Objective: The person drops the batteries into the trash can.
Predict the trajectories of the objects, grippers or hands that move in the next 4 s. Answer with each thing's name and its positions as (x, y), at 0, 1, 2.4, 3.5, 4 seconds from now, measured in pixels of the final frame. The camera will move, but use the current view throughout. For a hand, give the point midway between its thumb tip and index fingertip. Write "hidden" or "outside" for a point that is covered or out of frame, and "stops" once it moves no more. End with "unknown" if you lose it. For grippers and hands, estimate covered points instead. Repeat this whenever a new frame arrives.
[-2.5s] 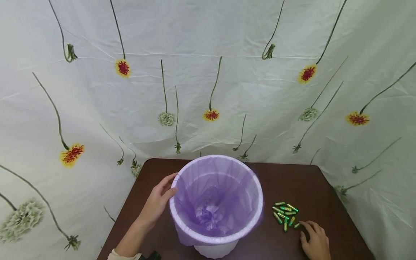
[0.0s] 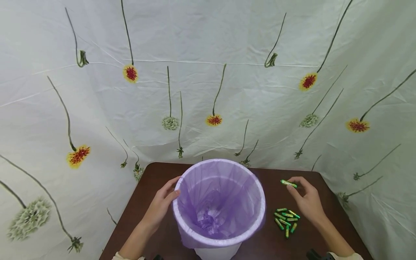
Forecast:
green and gold battery: (289, 183) (246, 165) (212, 214) stops
right hand: (278, 183) (237, 166) (225, 159) (242, 162) (253, 166)

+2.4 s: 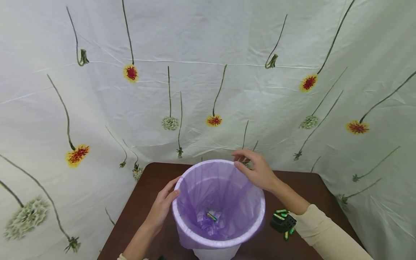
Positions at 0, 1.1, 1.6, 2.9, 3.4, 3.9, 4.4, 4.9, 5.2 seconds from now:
right hand: (225, 159) (242, 163) (253, 167) (279, 190) (282, 203) (285, 221) (284, 226) (286, 230) (288, 230)

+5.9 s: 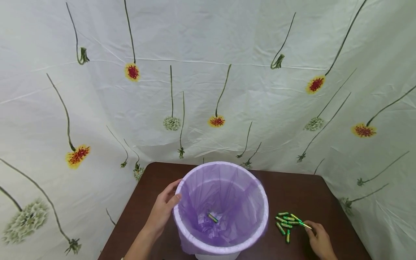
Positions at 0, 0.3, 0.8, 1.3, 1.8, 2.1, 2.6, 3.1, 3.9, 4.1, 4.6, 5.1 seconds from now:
green and gold battery: (306, 225) (305, 220) (302, 208) (296, 198) (288, 189) (284, 183) (270, 174) (254, 175) (221, 228) stops
right hand: (296, 224) (296, 219) (293, 207) (286, 197) (279, 187) (275, 183) (261, 174) (245, 177) (234, 170) (236, 171) (245, 175) (259, 179)

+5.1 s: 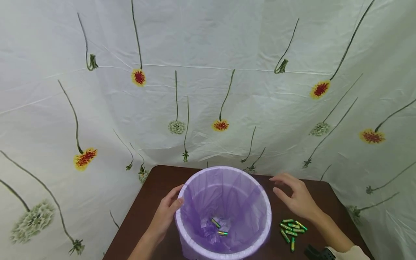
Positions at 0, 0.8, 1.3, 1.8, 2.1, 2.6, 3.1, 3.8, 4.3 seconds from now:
green and gold battery: (292, 244) (292, 244) (292, 244) (292, 244) (292, 244) (293, 243) (296, 244) (298, 241) (298, 234)
right hand: (262, 184) (279, 196) (281, 208) (283, 226) (285, 235) (284, 243) (288, 246) (290, 241) (290, 233)

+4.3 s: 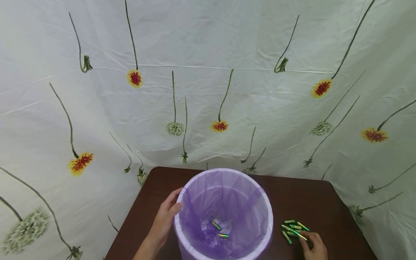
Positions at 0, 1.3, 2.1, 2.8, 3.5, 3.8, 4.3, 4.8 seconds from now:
green and gold battery: (300, 236) (290, 200) (277, 181) (247, 167) (225, 227) stops
right hand: (291, 235) (281, 199) (268, 182) (239, 169) (227, 160) (230, 160) (234, 163) (245, 167)

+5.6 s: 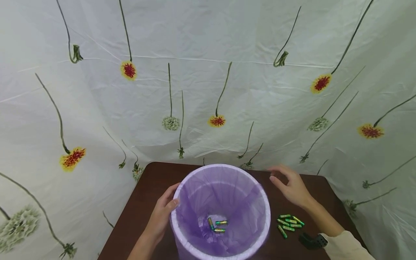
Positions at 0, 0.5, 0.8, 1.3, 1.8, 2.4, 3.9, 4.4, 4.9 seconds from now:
green and gold battery: (289, 228) (289, 228) (289, 228) (289, 228) (289, 228) (289, 228) (291, 229) (293, 221) (292, 209)
right hand: (260, 174) (269, 181) (274, 188) (283, 200) (283, 218) (285, 228) (286, 229) (289, 222) (288, 210)

